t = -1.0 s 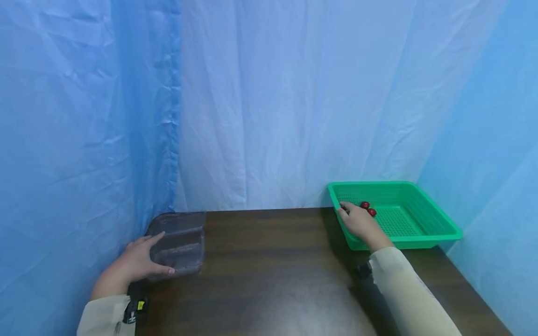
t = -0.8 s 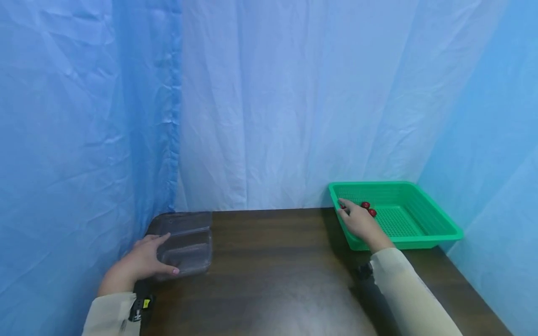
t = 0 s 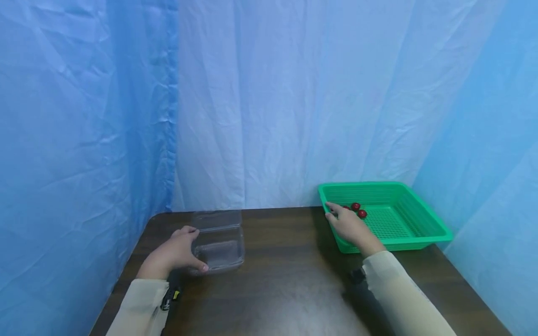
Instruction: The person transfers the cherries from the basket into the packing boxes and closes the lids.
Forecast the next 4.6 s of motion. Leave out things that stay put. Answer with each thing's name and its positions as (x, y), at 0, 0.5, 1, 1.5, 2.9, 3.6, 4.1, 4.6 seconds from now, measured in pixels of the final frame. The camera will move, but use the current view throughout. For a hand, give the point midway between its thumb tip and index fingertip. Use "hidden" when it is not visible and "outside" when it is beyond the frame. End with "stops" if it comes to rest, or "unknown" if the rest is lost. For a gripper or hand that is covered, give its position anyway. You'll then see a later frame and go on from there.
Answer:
clear plastic clamshell box: (218, 243) (233, 240) (241, 240) stops
green plastic basket: (383, 217) (373, 217) (364, 219) (359, 220) stops
red cherry: (362, 214) (362, 214) (362, 214) (362, 214) (362, 214) (327, 215) (328, 208) (296, 195)
left hand: (203, 248) (219, 245) (227, 244) stops
right hand: (321, 207) (311, 209) (303, 211) (297, 214) (334, 212) (337, 219) (337, 210) (316, 200)

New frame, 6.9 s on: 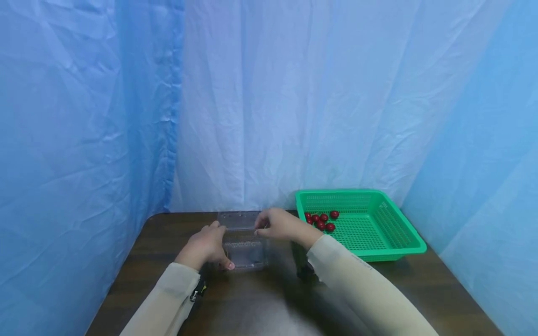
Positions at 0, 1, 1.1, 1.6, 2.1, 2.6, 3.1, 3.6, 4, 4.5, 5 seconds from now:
red cherry: (334, 215) (334, 215) (334, 215) (334, 215) (337, 217) (335, 212) (323, 202) (292, 205) (270, 216) (246, 243) (238, 255)
right hand: (254, 233) (324, 205) (326, 206) (330, 211) (336, 214) (329, 212) (317, 199) (287, 206) (264, 218) (242, 243) (235, 256)

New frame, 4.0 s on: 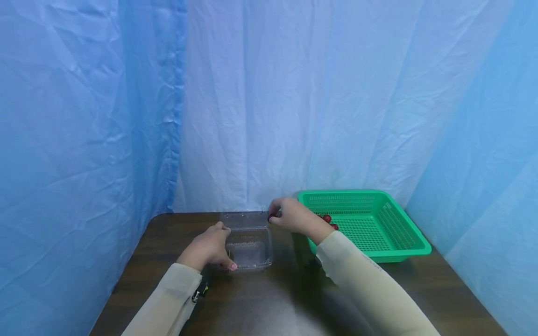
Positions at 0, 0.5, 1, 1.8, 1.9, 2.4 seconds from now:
red cherry: (272, 217) (249, 243) (240, 255) (240, 262) stops
right hand: (266, 219) (245, 243) (238, 256) (255, 231) (263, 223) (298, 203)

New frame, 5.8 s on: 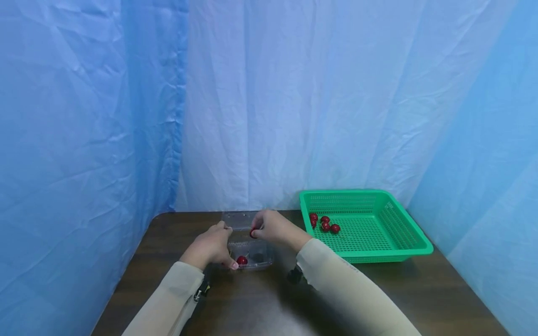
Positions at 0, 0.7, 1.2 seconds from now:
red cherry: (254, 232) (234, 251) (234, 254)
right hand: (250, 233) (232, 251) (240, 240)

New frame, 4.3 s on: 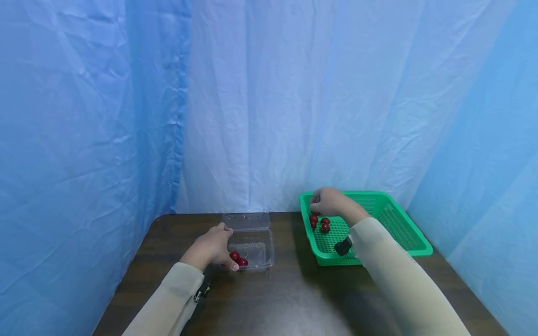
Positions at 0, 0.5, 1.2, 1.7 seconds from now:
red cherry: (315, 211) (279, 225) (251, 259) (252, 262)
right hand: (311, 210) (272, 225) (247, 260) (247, 251)

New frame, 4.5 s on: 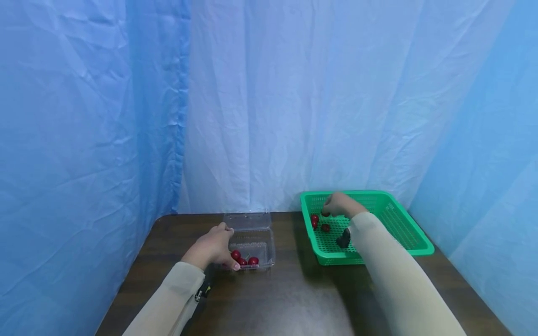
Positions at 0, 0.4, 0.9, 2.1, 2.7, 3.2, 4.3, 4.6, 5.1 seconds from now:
red cherry: (325, 213) (317, 203) (283, 209) (245, 254) stops
red cherry: (325, 228) (325, 228) (325, 228) (325, 228) (325, 228) (325, 228) (327, 228) (329, 228) (323, 211)
right hand: (323, 212) (312, 201) (279, 210) (242, 249) (275, 210) (314, 205) (322, 227) (324, 225) (322, 207)

